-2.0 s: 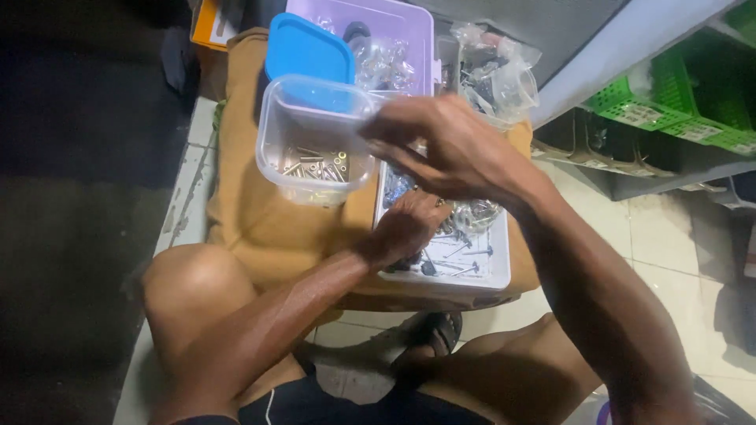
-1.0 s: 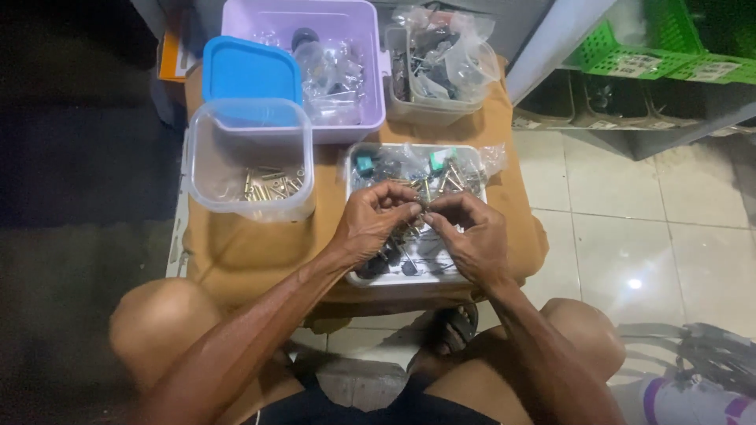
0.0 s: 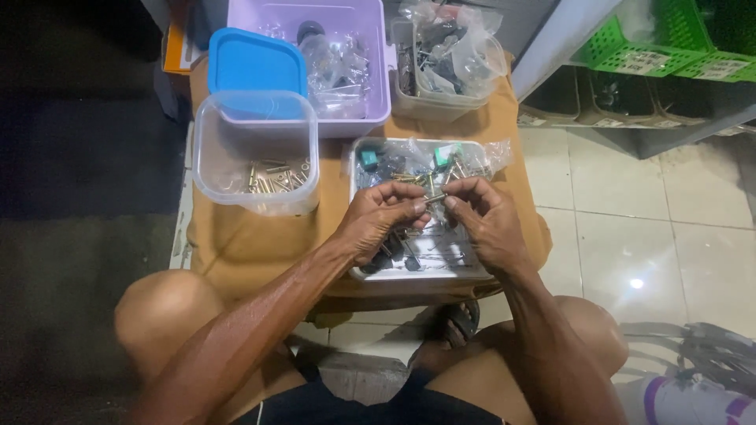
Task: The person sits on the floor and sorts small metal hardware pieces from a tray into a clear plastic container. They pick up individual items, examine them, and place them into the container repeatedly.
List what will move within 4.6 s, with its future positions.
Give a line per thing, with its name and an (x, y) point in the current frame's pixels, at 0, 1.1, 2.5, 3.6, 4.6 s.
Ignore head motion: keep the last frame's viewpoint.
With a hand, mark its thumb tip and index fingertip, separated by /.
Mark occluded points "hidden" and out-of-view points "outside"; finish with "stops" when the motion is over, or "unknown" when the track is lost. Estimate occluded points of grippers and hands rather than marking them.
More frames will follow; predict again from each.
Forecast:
left hand: (425, 203)/(423, 192) (417, 193)/(419, 183) (414, 185)/(417, 180) (418, 183)/(420, 175) (423, 193)/(427, 186)

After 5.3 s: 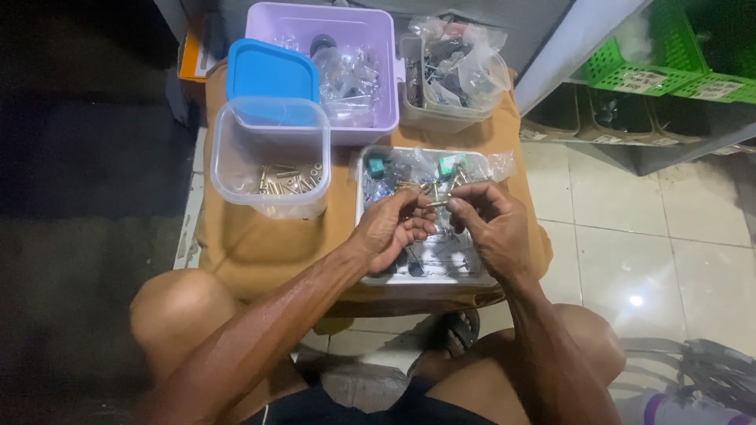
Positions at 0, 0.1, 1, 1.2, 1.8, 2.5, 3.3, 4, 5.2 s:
brass-colored metal bolt: (438, 204) (432, 209) (458, 193) (461, 189) (322, 138) hidden hidden hidden hidden
left hand: (417, 192)/(429, 202) (420, 190)/(432, 202) (434, 197)/(431, 196) (429, 194)/(428, 195) (281, 135)/(280, 134) (290, 122)/(292, 118) (403, 210)/(415, 189) (419, 190)/(421, 186) (419, 187)/(413, 206)
right hand: (451, 201)/(453, 192) (445, 204)/(447, 196) (491, 184)/(485, 180) (496, 181)/(488, 177) (343, 139)/(331, 135) (388, 179)/(388, 174) (431, 206)/(433, 197) (452, 191)/(445, 210) (461, 192)/(450, 215)

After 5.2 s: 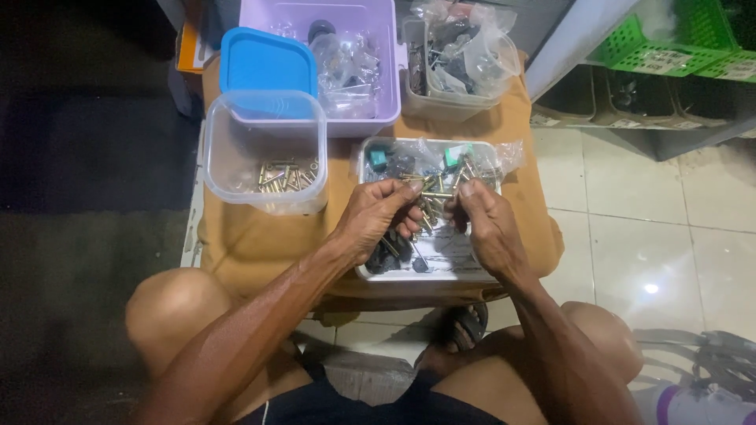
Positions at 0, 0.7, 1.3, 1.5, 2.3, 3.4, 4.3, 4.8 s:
left hand: (420, 182)/(414, 203) (423, 187)/(417, 207) (433, 194)/(431, 187) (428, 187)/(430, 190) (421, 181)/(421, 191) stops
right hand: (465, 187)/(453, 211) (455, 190)/(453, 219) (458, 189)/(452, 215) (463, 188)/(453, 213) (439, 204)/(444, 190) (437, 195)/(439, 194) (441, 193)/(441, 186) (433, 204)/(442, 191)

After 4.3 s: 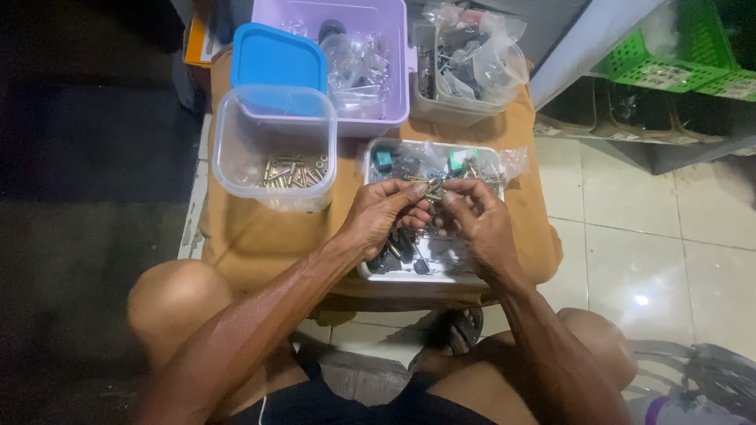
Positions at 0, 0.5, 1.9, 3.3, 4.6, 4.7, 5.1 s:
brass-colored metal bolt: (433, 197) (435, 199) (431, 200) (439, 203) (439, 177) (403, 162) hidden
left hand: (424, 184)/(422, 193) (423, 186)/(421, 193) (422, 182)/(423, 190) (431, 186)/(428, 205) (427, 171)/(427, 169) (399, 129)/(398, 125) (270, 134)/(276, 116)
right hand: (447, 195)/(447, 188) (439, 205)/(447, 193) (441, 203)/(434, 204) (446, 212)/(451, 200) (446, 181)/(448, 174) (411, 164)/(415, 150) (311, 137)/(300, 139)

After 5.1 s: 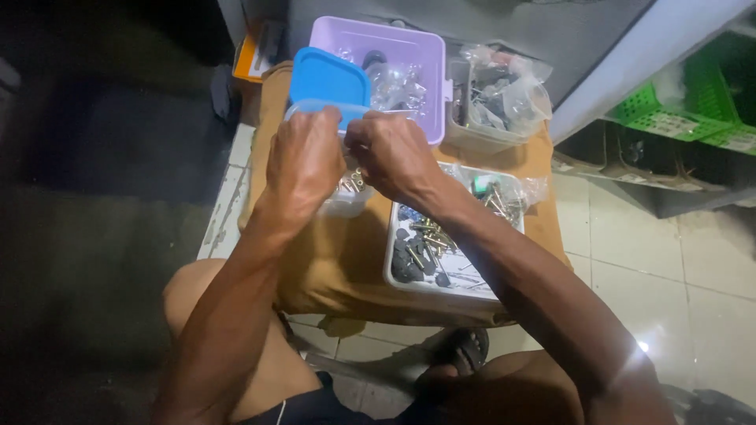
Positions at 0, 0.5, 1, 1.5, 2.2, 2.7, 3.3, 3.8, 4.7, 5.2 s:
brass-colored metal bolt: hidden hidden hidden (460, 207) (467, 216) (466, 218) (465, 218) (463, 221) (463, 222) (467, 211)
left hand: (328, 143)/(333, 128) (376, 131)/(379, 131) (447, 210)/(445, 198) (460, 212)/(452, 209) (453, 221)/(461, 219) (452, 222)/(463, 221) (451, 224)/(458, 222) (452, 223)/(458, 225) (450, 225)/(453, 233) (455, 202)/(453, 214)
right hand: (362, 149)/(353, 150) (419, 188)/(414, 185) (449, 221)/(449, 213) (471, 212)/(466, 208) (482, 211)/(474, 204) (478, 212)/(474, 211) (476, 216)/(469, 208) (476, 214)/(472, 212) (474, 221)/(470, 213) (480, 216)/(479, 208)

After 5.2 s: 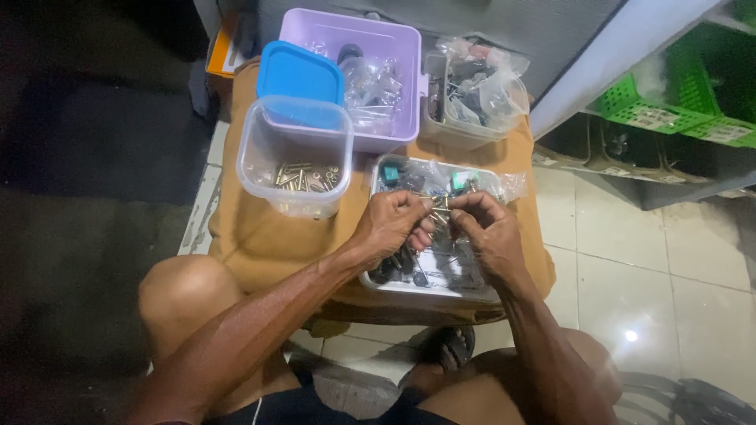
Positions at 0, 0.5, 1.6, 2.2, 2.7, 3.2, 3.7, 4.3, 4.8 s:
left hand: (427, 200)/(427, 212) (425, 198)/(423, 216) (422, 197)/(423, 196) (421, 196)/(420, 194) (423, 203)/(419, 201) (423, 207)/(426, 213) (435, 209)/(440, 213) (434, 209)/(440, 208) (436, 205)/(439, 198)
right hand: (454, 214)/(453, 206) (445, 213)/(443, 205) (456, 205)/(456, 203) (464, 198)/(462, 197) (477, 203)/(474, 206) (464, 205)/(458, 202) (443, 215)/(446, 202) (444, 215)/(446, 204) (451, 213)/(452, 201)

